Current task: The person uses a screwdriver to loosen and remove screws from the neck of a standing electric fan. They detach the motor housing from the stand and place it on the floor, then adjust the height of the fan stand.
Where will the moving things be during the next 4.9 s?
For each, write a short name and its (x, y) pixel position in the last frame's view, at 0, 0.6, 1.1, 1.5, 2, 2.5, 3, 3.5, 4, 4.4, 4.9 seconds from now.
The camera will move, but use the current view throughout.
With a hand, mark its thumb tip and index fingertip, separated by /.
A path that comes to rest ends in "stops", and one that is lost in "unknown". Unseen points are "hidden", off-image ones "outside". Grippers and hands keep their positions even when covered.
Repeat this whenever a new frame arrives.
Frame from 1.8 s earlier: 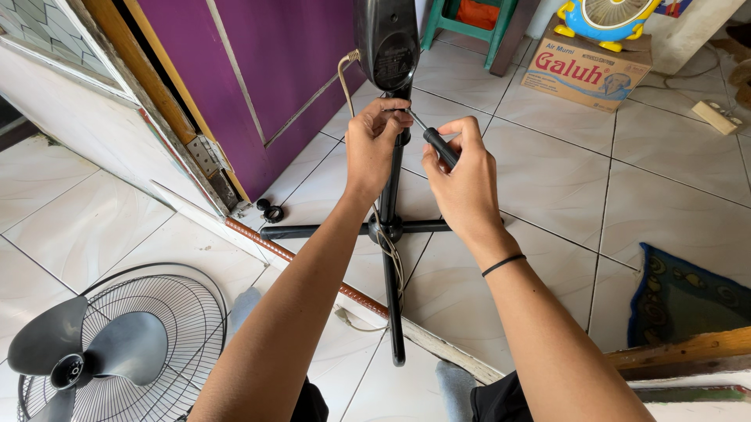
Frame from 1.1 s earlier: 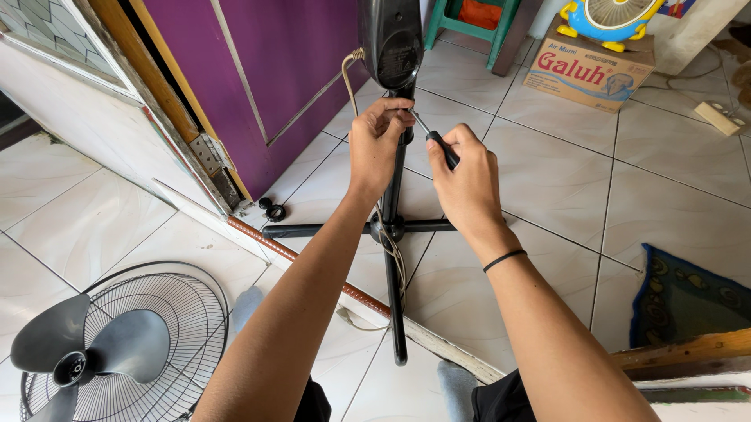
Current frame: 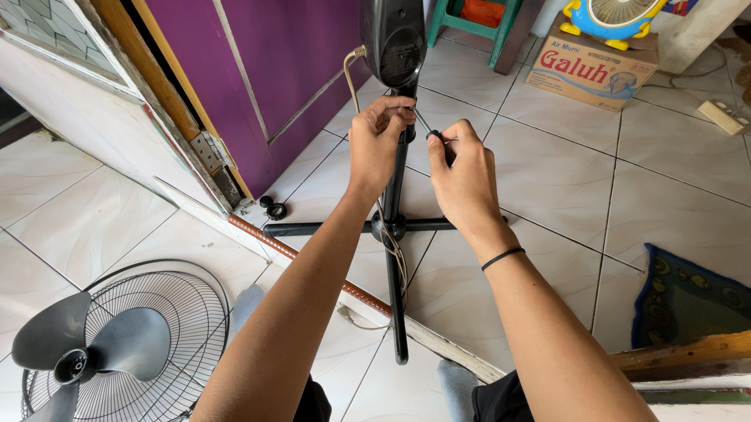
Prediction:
black-handled screwdriver: (437, 137) (435, 137) (434, 136) (436, 138) (441, 140) (448, 146) (452, 146) (438, 160) (443, 177) (460, 254) (464, 284)
left hand: (400, 115)/(413, 103) (401, 116)/(415, 103) (401, 116)/(414, 103) (397, 116)/(404, 104) (400, 120)/(407, 102) (401, 122)/(407, 102) (400, 123)/(404, 104) (404, 132)/(404, 115) (417, 156)/(419, 141) (417, 199)/(423, 187) (416, 202)/(419, 189)
right hand: (430, 140)/(440, 148) (429, 143)/(433, 138) (430, 138)/(428, 134) (428, 140)/(430, 132) (428, 140)/(434, 137) (440, 141)/(437, 147) (438, 148)/(444, 145) (425, 159)/(437, 152) (440, 175)/(450, 169) (456, 252)/(465, 248) (458, 283)/(468, 278)

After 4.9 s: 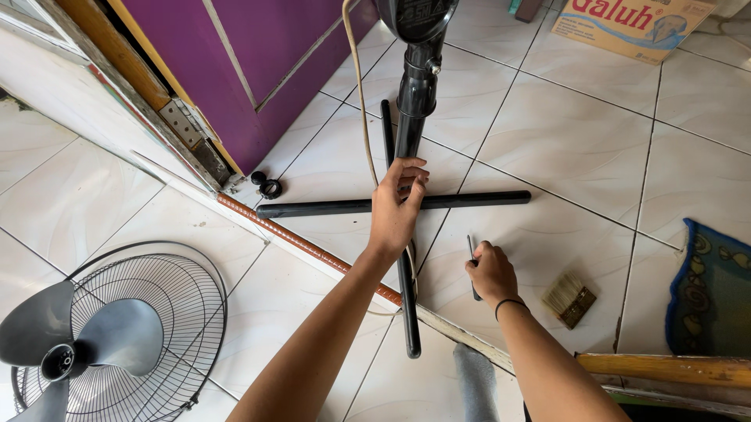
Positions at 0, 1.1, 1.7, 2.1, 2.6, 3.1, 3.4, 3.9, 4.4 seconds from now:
black-handled screwdriver: (474, 267) (457, 268) stops
black fan motor housing: (417, 16) (417, 16) outside outside outside outside outside outside outside
left hand: (421, 180)/(424, 165) (415, 88)/(388, 33) (409, 111)/(396, 62) (409, 106)/(402, 64) (413, 97)/(397, 55) (413, 97)/(399, 57) (412, 102)/(398, 62) (416, 94)/(411, 62) (417, 102)/(401, 49)
right hand: (467, 262)/(477, 257) (414, 70)/outside (368, 49)/outside (378, 41)/outside (378, 47)/outside (381, 50)/outside (378, 40)/outside (375, 45)/outside (391, 48)/(424, 18)

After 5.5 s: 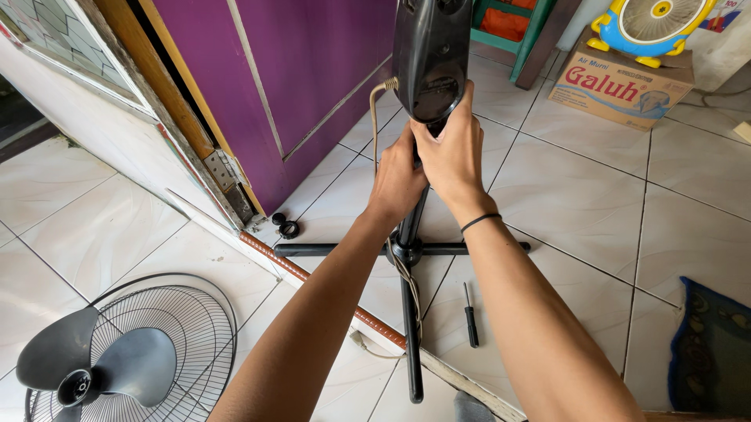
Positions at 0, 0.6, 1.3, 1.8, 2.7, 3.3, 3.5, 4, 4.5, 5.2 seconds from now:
black fan motor housing: (431, 59) (432, 58) (431, 59) (444, 59) (445, 55) (442, 54) (442, 52) (444, 50) (441, 49) (435, 45)
left hand: (432, 159)/(425, 122) (430, 164)/(423, 141) (433, 161)/(422, 141) (446, 154)/(432, 139) (442, 159)/(428, 139) (436, 159)/(404, 94) (457, 124)/(408, 74) (463, 102)/(439, 97) (461, 97)/(439, 78) (452, 96)/(420, 62)
right hand: (416, 119)/(445, 89) (405, 110)/(417, 98) (403, 109)/(415, 105) (410, 115)/(415, 112) (410, 109)/(417, 106) (406, 99)/(415, 95) (409, 104)/(413, 101) (423, 101)/(424, 103) (420, 118)/(432, 83) (419, 152)/(422, 144)

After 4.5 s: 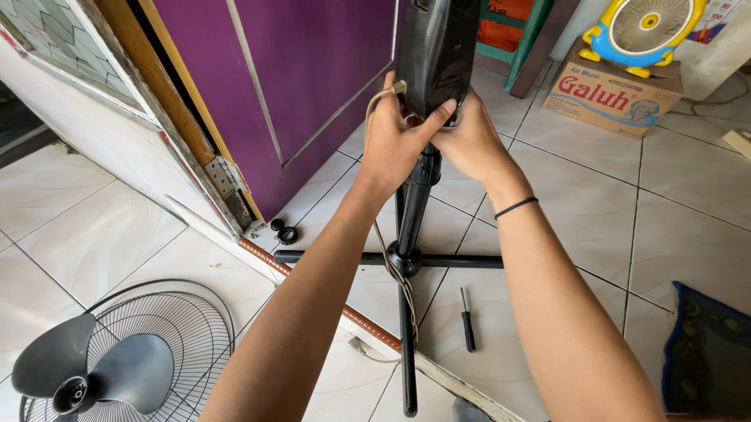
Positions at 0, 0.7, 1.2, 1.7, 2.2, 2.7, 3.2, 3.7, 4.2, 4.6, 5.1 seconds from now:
left hand: (456, 104)/(435, 86) (447, 103)/(416, 71) (451, 107)/(416, 68) (456, 108)/(411, 78) (455, 101)/(424, 82) (456, 105)/(427, 86) (457, 105)/(414, 69) (457, 101)/(408, 67) (461, 106)/(406, 71) (460, 100)/(408, 52) (457, 100)/(410, 58)
right hand: (416, 124)/(428, 91) (416, 157)/(419, 150) (418, 158)/(426, 167) (420, 161)/(425, 168) (417, 158)/(423, 150) (420, 150)/(431, 115) (423, 147)/(429, 121) (427, 146)/(426, 124) (427, 152)/(426, 124) (413, 159)/(425, 140) (416, 159)/(424, 160)

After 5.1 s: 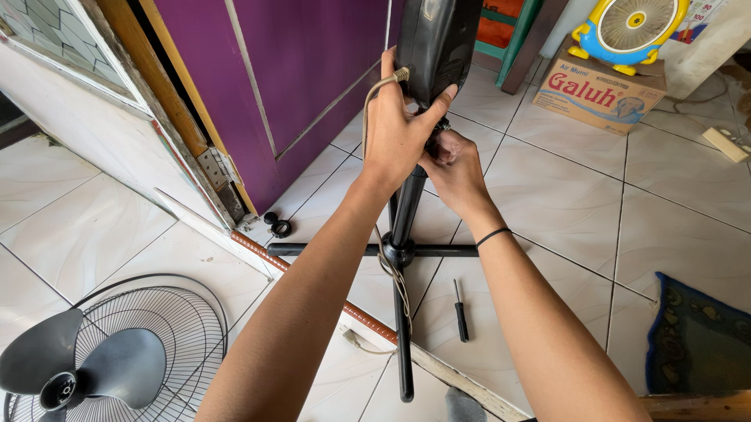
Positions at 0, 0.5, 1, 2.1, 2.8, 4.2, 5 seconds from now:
black fan motor housing: (438, 49) (441, 50) (427, 43) (433, 36) (440, 42) (426, 62) (428, 79)
left hand: (455, 90)/(409, 48) (456, 90)/(411, 47) (453, 72)/(407, 42) (450, 76)/(407, 32) (443, 107)/(392, 50) (384, 168)/(361, 188) (380, 306)/(374, 273)
right hand: (413, 150)/(420, 151) (421, 135)/(435, 100) (422, 123)/(438, 84) (477, 28)/outside (430, 38)/outside (388, 89)/(413, 44) (393, 95)/(412, 52)

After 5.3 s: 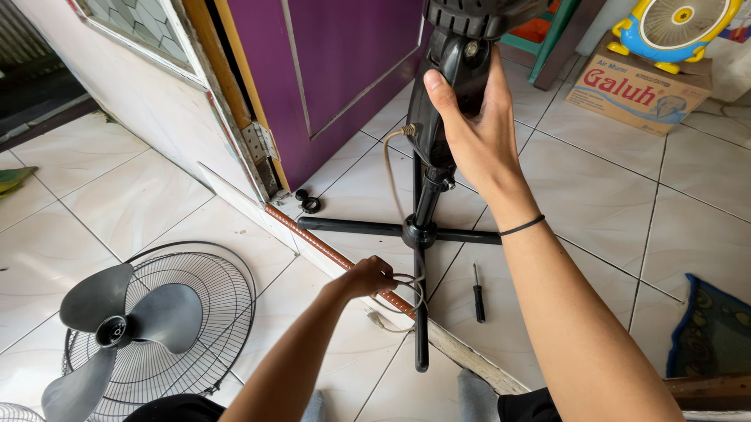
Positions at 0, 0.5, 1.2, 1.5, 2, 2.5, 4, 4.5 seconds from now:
black fan motor housing: (460, 64) (455, 60) (446, 70) (447, 75) (400, 84) (377, 137) (283, 197) (271, 208)
beige power cord: (401, 281) (367, 268) (375, 294) (368, 266) (358, 256) (331, 275) (227, 260) (238, 264)
left hand: (395, 286)/(388, 288) (403, 217)/(371, 172) (403, 159)/(391, 159) (398, 116)/(370, 98) (389, 97)/(328, 42) (342, 154)/(327, 110) (235, 209)/(243, 203) (236, 239)/(241, 238)
right hand: (430, 77)/(449, 45) (418, 101)/(441, 66) (412, 125)/(429, 107) (413, 130)/(431, 110) (373, 170)/(405, 133) (340, 205)/(385, 153) (275, 236)/(295, 207) (275, 246)/(288, 221)

